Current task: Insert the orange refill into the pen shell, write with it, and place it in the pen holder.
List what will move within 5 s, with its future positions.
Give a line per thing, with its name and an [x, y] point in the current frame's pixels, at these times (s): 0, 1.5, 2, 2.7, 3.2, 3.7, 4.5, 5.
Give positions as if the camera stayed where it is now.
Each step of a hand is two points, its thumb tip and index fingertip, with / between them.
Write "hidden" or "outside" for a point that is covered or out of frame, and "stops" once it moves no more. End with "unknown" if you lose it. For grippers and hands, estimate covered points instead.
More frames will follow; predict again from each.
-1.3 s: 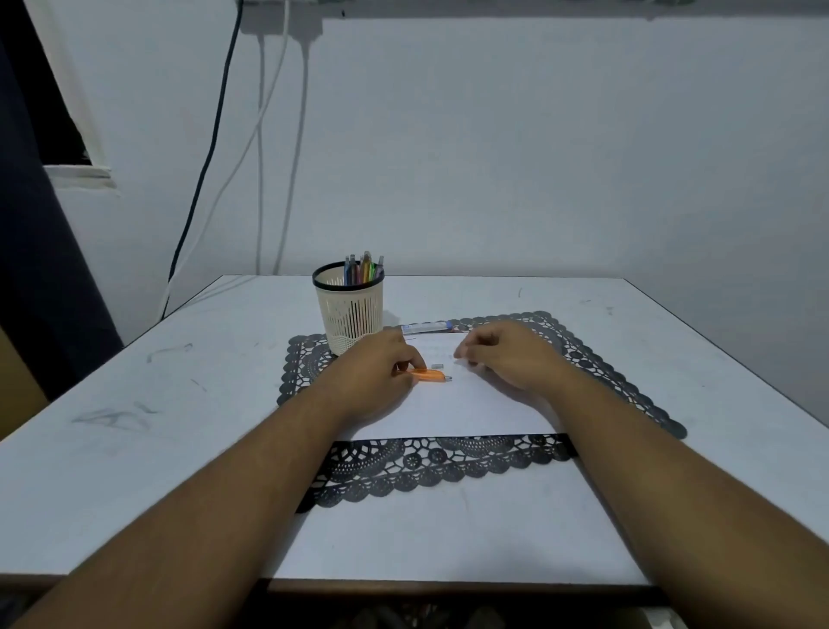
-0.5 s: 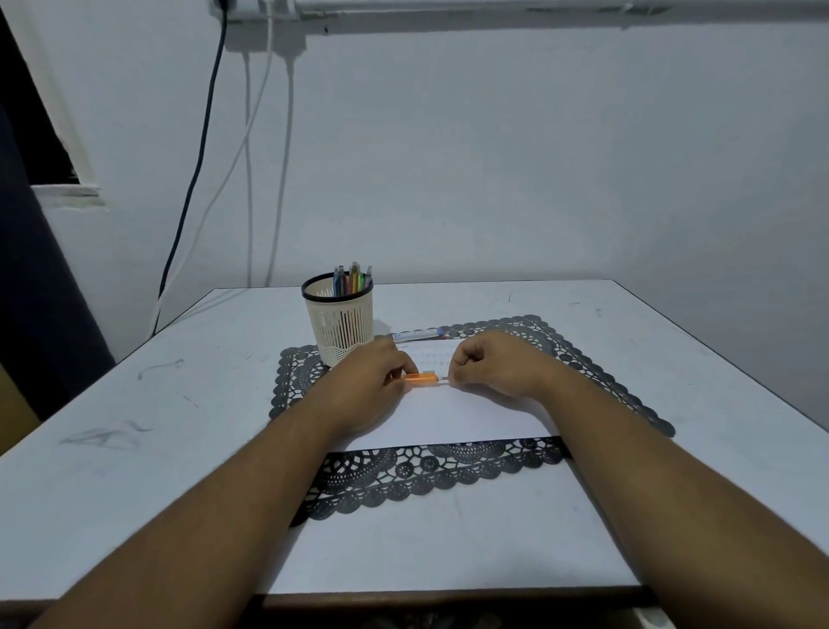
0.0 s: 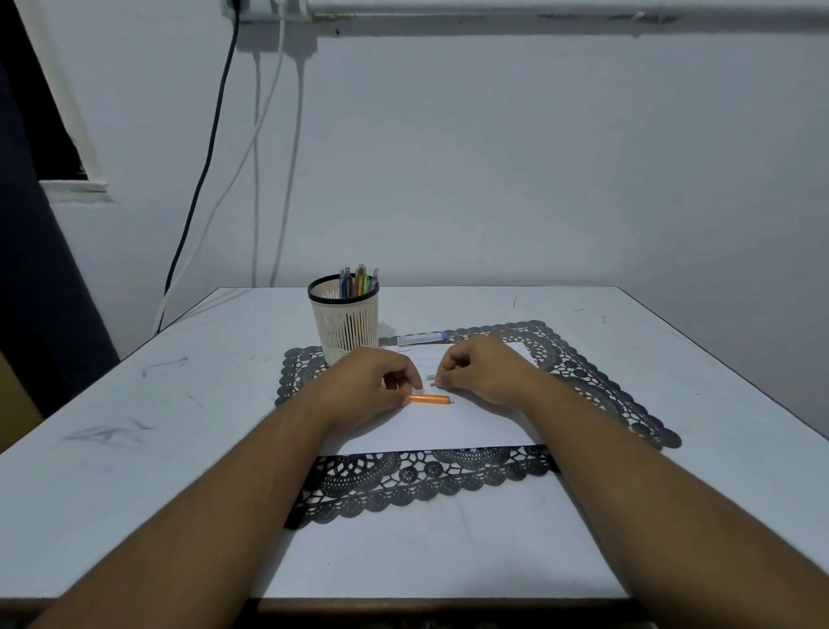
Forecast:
clear lead case with blue cap: [424, 338] [422, 339] [413, 326] [405, 319] [401, 321] [403, 323] [405, 324] [408, 330]
left hand: [406, 393]/[420, 389] [417, 351]/[414, 320] [401, 339]/[402, 320] [397, 327]/[403, 307] [403, 324]/[408, 310] [404, 324]/[411, 310] [403, 326]/[413, 314] [403, 342]/[406, 327]
right hand: [441, 382]/[445, 385] [424, 335]/[427, 330] [436, 312]/[426, 323] [431, 328]/[427, 331] [425, 336]/[417, 337] [425, 340]/[415, 340] [428, 339]/[418, 339] [443, 324]/[439, 328]

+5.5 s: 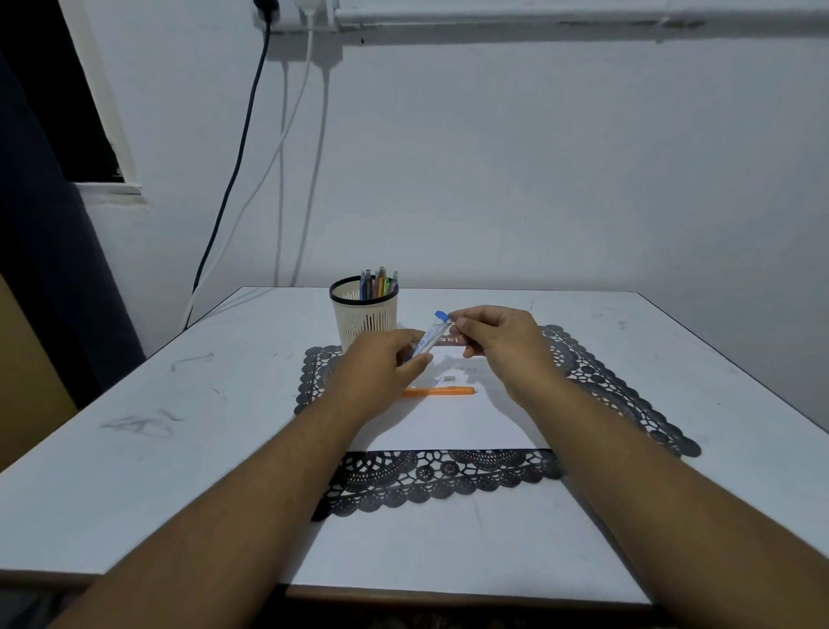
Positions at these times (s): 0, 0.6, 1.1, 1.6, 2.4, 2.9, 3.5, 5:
orange mechanical pencil: [433, 392] [433, 392] [433, 392] [433, 392] [433, 392] [433, 392] [448, 390] [430, 345]
clear lead case with blue cap: [430, 336] [430, 336] [434, 337] [411, 324] [413, 326] [424, 332] [434, 337] [434, 337]
thin pencil lead: hidden hidden hidden [476, 317] [485, 335] hidden hidden [461, 325]
left hand: [428, 351]/[433, 338] [429, 353]/[430, 332] [432, 356]/[431, 338] [415, 333]/[419, 309] [421, 295]/[436, 317] [468, 319]/[461, 319] [441, 385]/[443, 372] [418, 352]/[425, 354]
right hand: [461, 323]/[451, 319] [459, 325]/[462, 321] [464, 319]/[453, 308] [481, 316]/[480, 308] [478, 321]/[478, 316] [525, 312]/[520, 308] [509, 326]/[504, 324] [473, 316]/[468, 312]

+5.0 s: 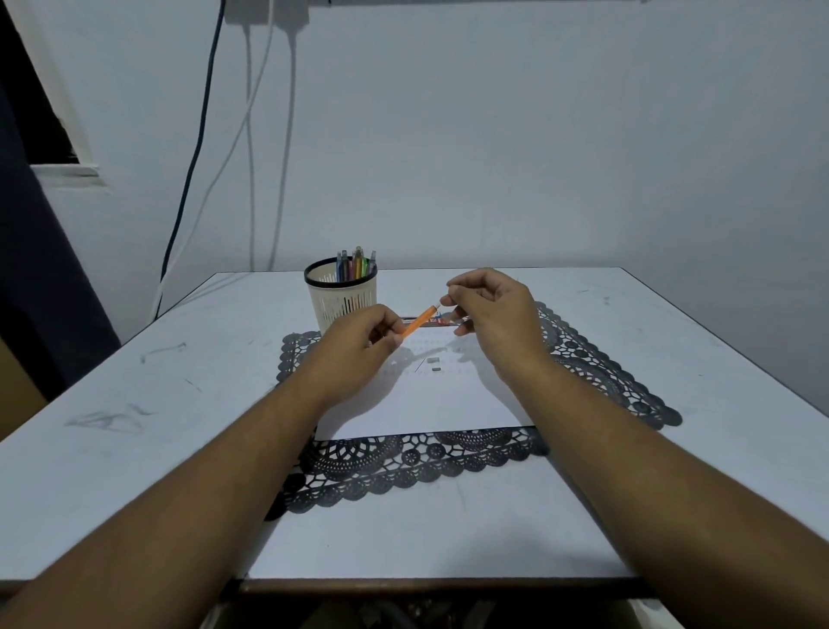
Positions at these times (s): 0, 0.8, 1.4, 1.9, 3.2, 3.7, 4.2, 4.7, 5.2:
small gray pencil cap: [433, 361] [433, 361] [433, 361] [433, 361] [433, 361] [433, 361] [435, 360] [444, 323] [440, 322]
tiny pencil eraser plug: [437, 371] [437, 371] [437, 371] [437, 371] [437, 307] [436, 306] [427, 313] [434, 326] hidden
right hand: [455, 296]/[449, 291] [445, 293]/[442, 288] [442, 298]/[439, 295] [443, 330]/[438, 331] [442, 305]/[439, 303] [442, 307]/[435, 304] [434, 357]/[436, 357] [449, 325]/[449, 325] [443, 318]/[438, 321]

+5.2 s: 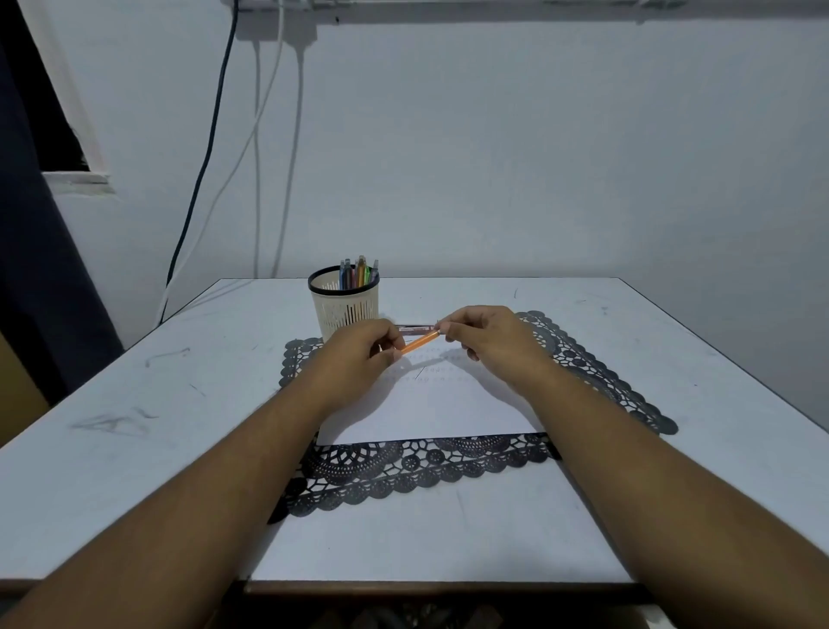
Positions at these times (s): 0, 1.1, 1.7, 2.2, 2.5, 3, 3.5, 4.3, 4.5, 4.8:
orange mechanical pencil: [412, 345] [460, 314] [460, 317] [463, 315] [462, 316] [462, 319] [462, 316] [471, 314] stops
small gray pencil cap: [440, 329] [495, 271] [496, 276] [506, 272] [503, 273] [497, 276] [496, 272] [513, 273] stops
left hand: [398, 349]/[403, 350] [427, 358]/[426, 365] [427, 360]/[423, 365] [428, 355]/[423, 361] [428, 357]/[424, 363] [430, 361]/[426, 365] [432, 361]/[428, 365] [427, 360]/[430, 356] stops
right hand: [444, 325]/[438, 328] [492, 268]/[481, 299] [492, 274]/[485, 304] [500, 270]/[492, 301] [498, 270]/[493, 301] [491, 272]/[490, 303] [490, 268]/[487, 301] [506, 272]/[502, 300] [507, 272]/[503, 300] [509, 257]/[495, 293]

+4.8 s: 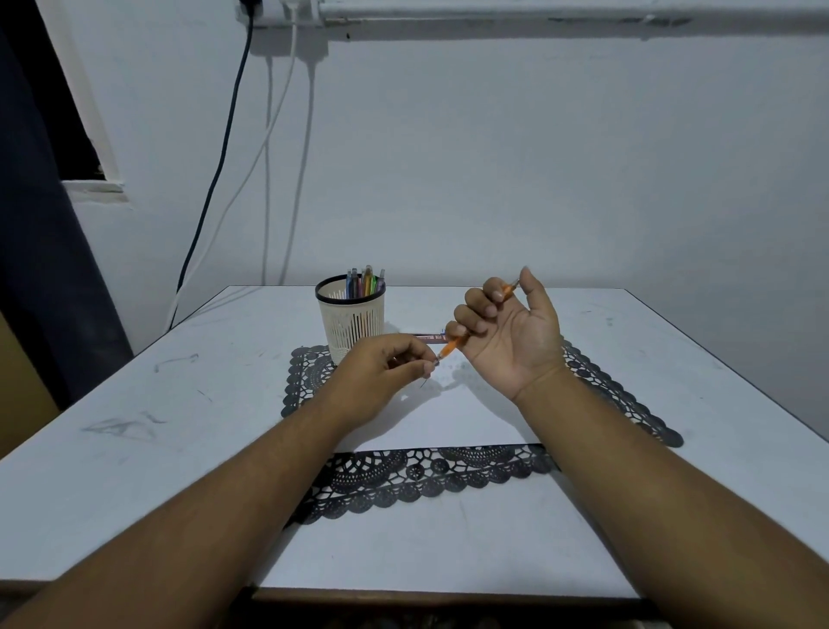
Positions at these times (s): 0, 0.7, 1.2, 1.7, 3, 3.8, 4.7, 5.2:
orange mechanical pencil: [477, 320] [588, 311] [542, 351] [534, 348] [539, 347] [541, 347] [545, 347] [555, 345]
small gray pencil cap: [516, 284] [625, 287] [582, 328] [566, 313] [571, 310] [573, 311] [574, 310] [586, 308]
left hand: [430, 366]/[435, 365] [426, 380]/[429, 376] [446, 410]/[433, 366] stops
right hand: [514, 269]/[500, 304] [548, 333]/[547, 327] [505, 379]/[502, 373] [505, 382]/[507, 374] [510, 377]/[514, 374] [512, 377]/[520, 377] [515, 377]/[525, 376] [525, 376]/[534, 377]

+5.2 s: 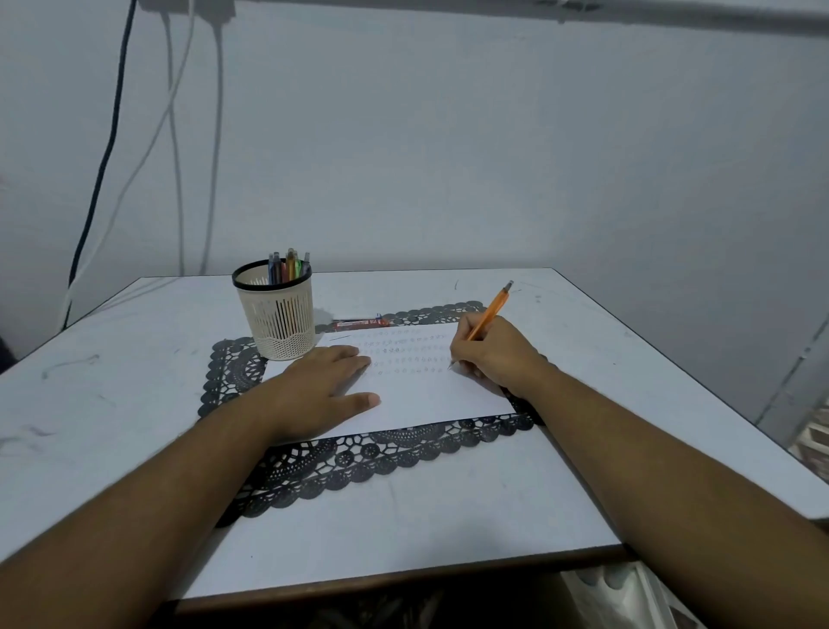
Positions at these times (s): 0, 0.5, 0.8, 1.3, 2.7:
orange mechanical pencil: [482, 322] [479, 324] [477, 326] [498, 317] [282, 256]
small gray pencil cap: [509, 284] [505, 287] [502, 287] [537, 305] [280, 219]
left hand: [374, 394]/[368, 353] [374, 394]/[368, 353] [373, 395]/[367, 353] [374, 385]/[368, 340] [298, 326]/[231, 275]
right hand: [456, 354]/[463, 354] [454, 357]/[463, 355] [454, 359]/[463, 356] [475, 323]/[461, 329] [284, 234]/[275, 213]

